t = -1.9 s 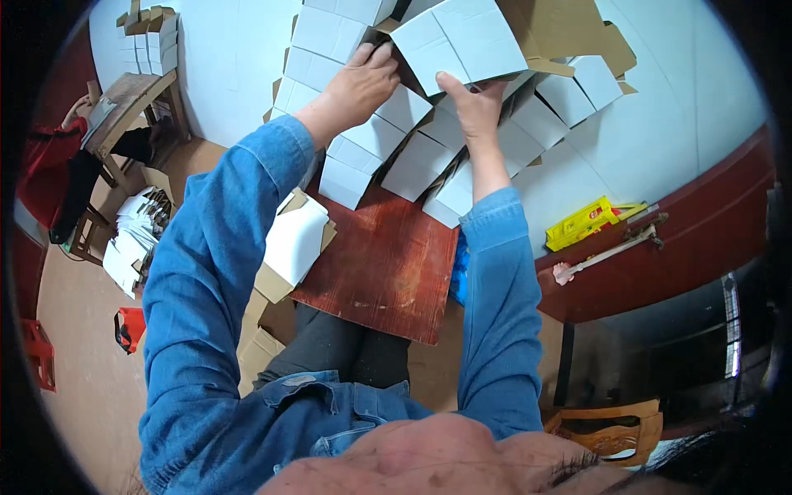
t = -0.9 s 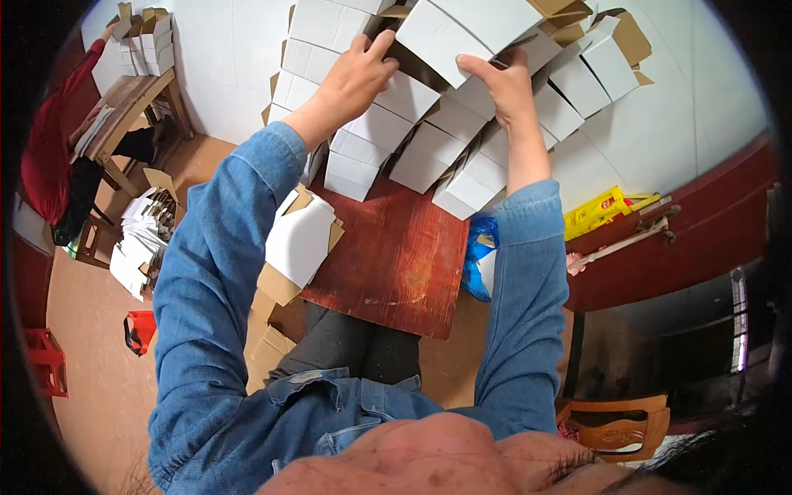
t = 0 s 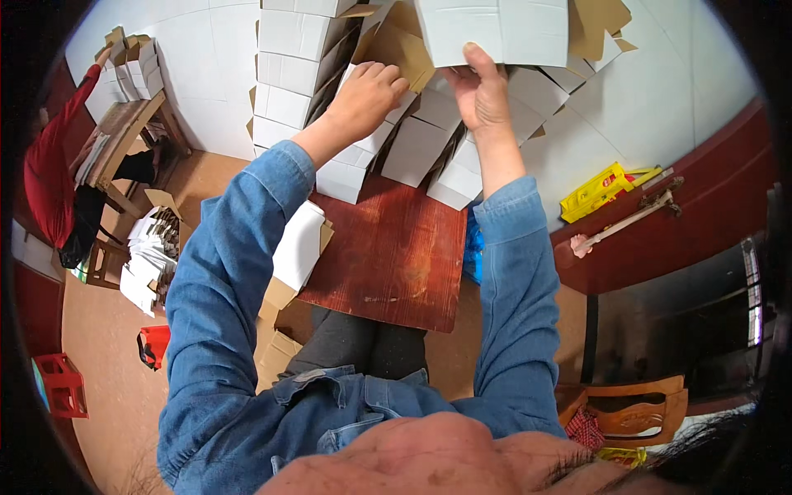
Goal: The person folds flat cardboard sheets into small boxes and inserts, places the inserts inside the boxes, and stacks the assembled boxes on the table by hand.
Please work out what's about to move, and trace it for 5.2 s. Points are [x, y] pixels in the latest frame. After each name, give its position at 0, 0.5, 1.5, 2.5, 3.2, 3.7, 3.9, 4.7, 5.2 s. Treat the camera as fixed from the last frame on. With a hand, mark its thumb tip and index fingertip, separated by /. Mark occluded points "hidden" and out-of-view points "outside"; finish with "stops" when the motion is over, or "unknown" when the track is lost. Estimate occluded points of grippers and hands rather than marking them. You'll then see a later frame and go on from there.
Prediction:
stack of nested white boxes: [493, 27] [433, 32] [416, 35] [401, 47] [403, 44] [404, 42] [393, 39] [377, 93] [377, 93]
left hand: [399, 99]/[402, 85] [396, 100]/[399, 87] [403, 108]/[410, 96] [358, 110]/[348, 77] [355, 152]/[324, 112] [350, 160]/[325, 132] [351, 160]/[331, 136] [320, 161]/[291, 135] [236, 218]/[210, 192]
right hand: [471, 52]/[471, 35] [428, 67]/[462, 47] [416, 68]/[454, 41] [412, 62]/[434, 43] [404, 65]/[439, 42] [402, 89]/[439, 73] [399, 84]/[426, 66] [421, 154]/[455, 135] [400, 313]/[415, 292]

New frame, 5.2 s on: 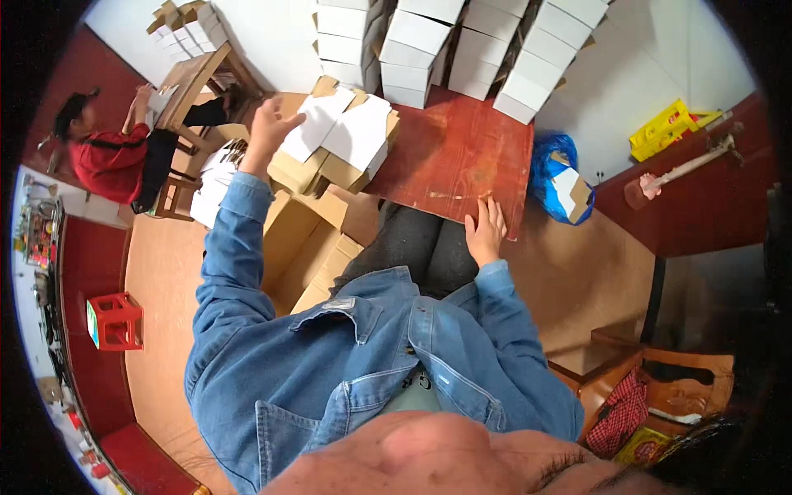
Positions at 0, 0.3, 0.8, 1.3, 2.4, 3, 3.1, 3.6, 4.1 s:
white folding cardboard box: [312, 126] [312, 126] [314, 119] [278, 116] [467, 235] [474, 243] [472, 248] [466, 272] [461, 280]
left hand: [306, 116]/[282, 100] [315, 146]/[285, 115] [308, 147]/[294, 121] [300, 163]/[300, 148] [470, 255]/[475, 234] [459, 240]/[456, 225] [458, 235]/[457, 220] [455, 266]/[458, 242] [443, 305]/[460, 265]
right hand: [465, 222]/[480, 201] [456, 243]/[468, 219] [455, 243]/[465, 219] [463, 243]/[472, 222] [505, 246]/[500, 247] [517, 243]/[517, 228] [513, 243]/[512, 227] [481, 261]/[482, 243] [478, 267]/[477, 252]

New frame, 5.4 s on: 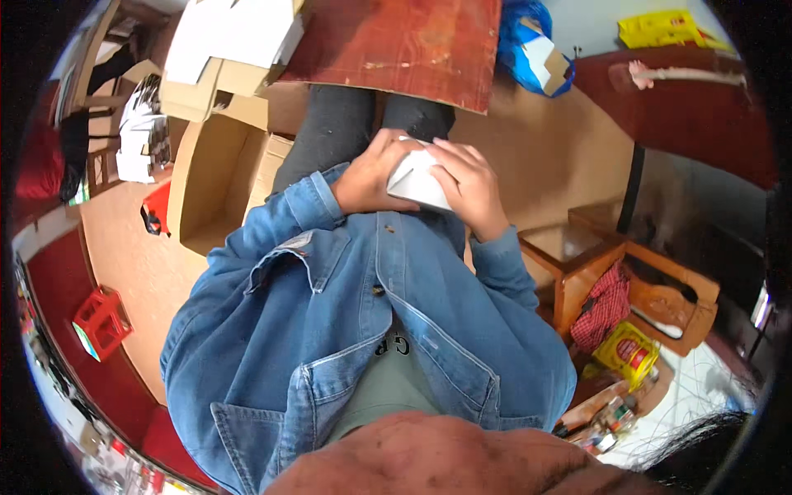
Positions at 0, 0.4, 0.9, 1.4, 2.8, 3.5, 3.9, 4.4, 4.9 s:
white folding cardboard box: [421, 177] [425, 163] [440, 119] [437, 54] [447, 33] [458, 18] stops
white folding cardboard box: [192, 43] [192, 43] [192, 43] [192, 43] [192, 43] [192, 43] [192, 43] [200, 43] [222, 33]
left hand: [413, 203]/[425, 149] [414, 188]/[420, 129] [404, 190]/[407, 101] [410, 83]/[392, 50] [436, 87]/[457, 66] [391, 109]/[390, 63] [377, 101]/[383, 62] [214, 71]/[189, 54] [182, 73]/[177, 55]
right hand: [434, 183]/[434, 150] [442, 194]/[441, 146] [480, 118]/[471, 99] [489, 77]/[499, 64] [479, 18]/[484, 5] [432, 98]/[477, 72] [456, 85]/[481, 71] [383, 134]/[380, 121] [384, 137]/[380, 128]

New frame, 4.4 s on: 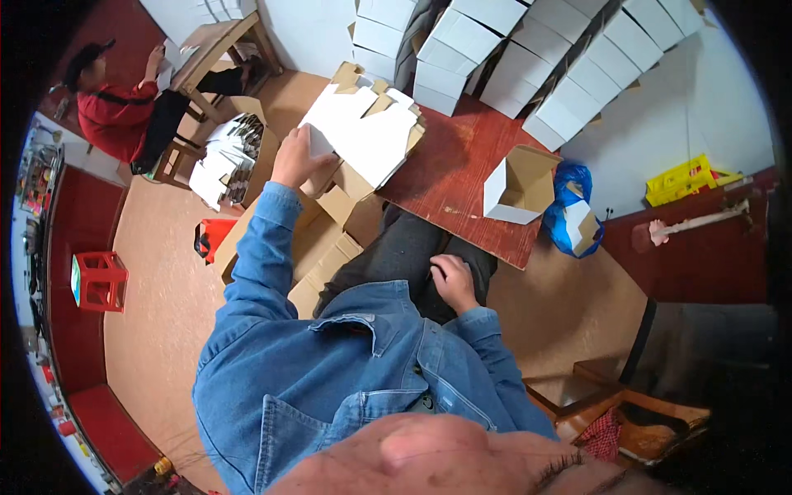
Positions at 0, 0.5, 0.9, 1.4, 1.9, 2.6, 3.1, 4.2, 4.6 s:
white folding cardboard box: [324, 124] [352, 131] [434, 258] [487, 258] [483, 273] [495, 269] [488, 273] [492, 253] [489, 250]
left hand: [325, 154]/[311, 126] [309, 144]/[308, 125] [401, 253]/[408, 226] [403, 223]/[404, 215] [464, 295]/[473, 274] [469, 285]/[473, 268] [471, 276]/[472, 264] [481, 231]/[480, 204] [489, 240]/[491, 208]
right hand: [438, 267]/[439, 255] [438, 269]/[437, 261] [519, 266]/[510, 246] [517, 273]/[511, 268] [518, 279]/[517, 268] [532, 280]/[532, 267] [537, 265]/[541, 253] [529, 248]/[539, 237] [510, 246]/[518, 233]

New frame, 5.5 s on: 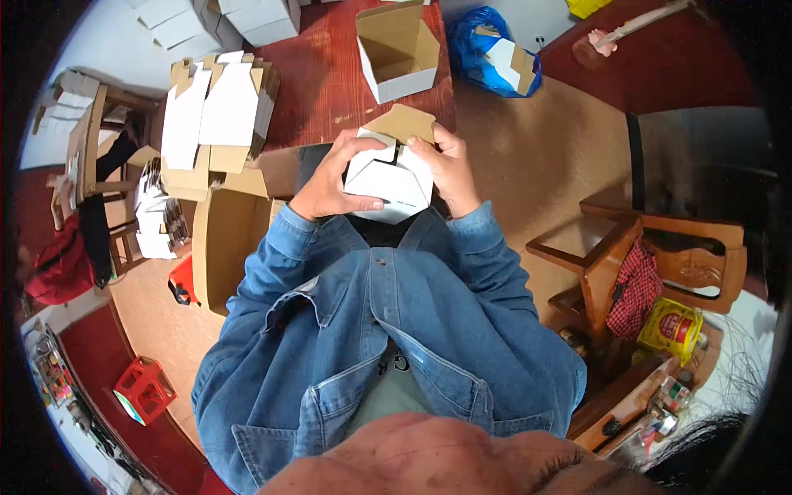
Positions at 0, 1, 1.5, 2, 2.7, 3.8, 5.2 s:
white folding cardboard box: [390, 171] [375, 185] [367, 184] [387, 172] [356, 158] [418, 45] [409, 51]
left hand: [382, 208]/[387, 148] [382, 223]/[356, 156] [372, 195]/[335, 123] [376, 190]/[372, 151] [315, 147]/[328, 151] [371, 73]/[363, 84] [388, 103]/[377, 47]
right hand: [413, 150]/[410, 137] [391, 178]/[388, 146] [400, 196]/[389, 141] [428, 140]/[412, 147] [395, 201]/[394, 192] [419, 85]/[422, 74] [404, 109]/[394, 75]

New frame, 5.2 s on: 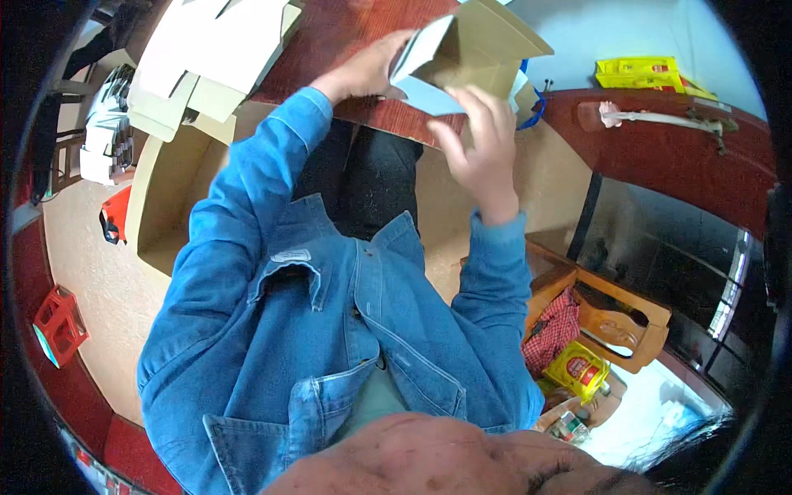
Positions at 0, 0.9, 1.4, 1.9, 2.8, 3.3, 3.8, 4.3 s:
white folding cardboard box: [167, 52] [167, 52] [167, 52] [164, 58] [238, 140] [374, 202] [400, 180] [404, 183]
left hand: [401, 93]/[420, 34] [395, 85]/[414, 44] [358, 128]/[378, 99] [191, 70]/[162, 46] [226, 120]/[218, 81] [341, 158]/[345, 149] [431, 232]/[454, 203] [379, 195]/[387, 178]
right hand: [439, 122]/[452, 88] [365, 376]/[383, 425] [374, 194]/[379, 196] [358, 193]/[358, 189] [413, 165]/[409, 155] [454, 208]/[446, 196] [439, 200]/[440, 187] [454, 176]/[451, 156]

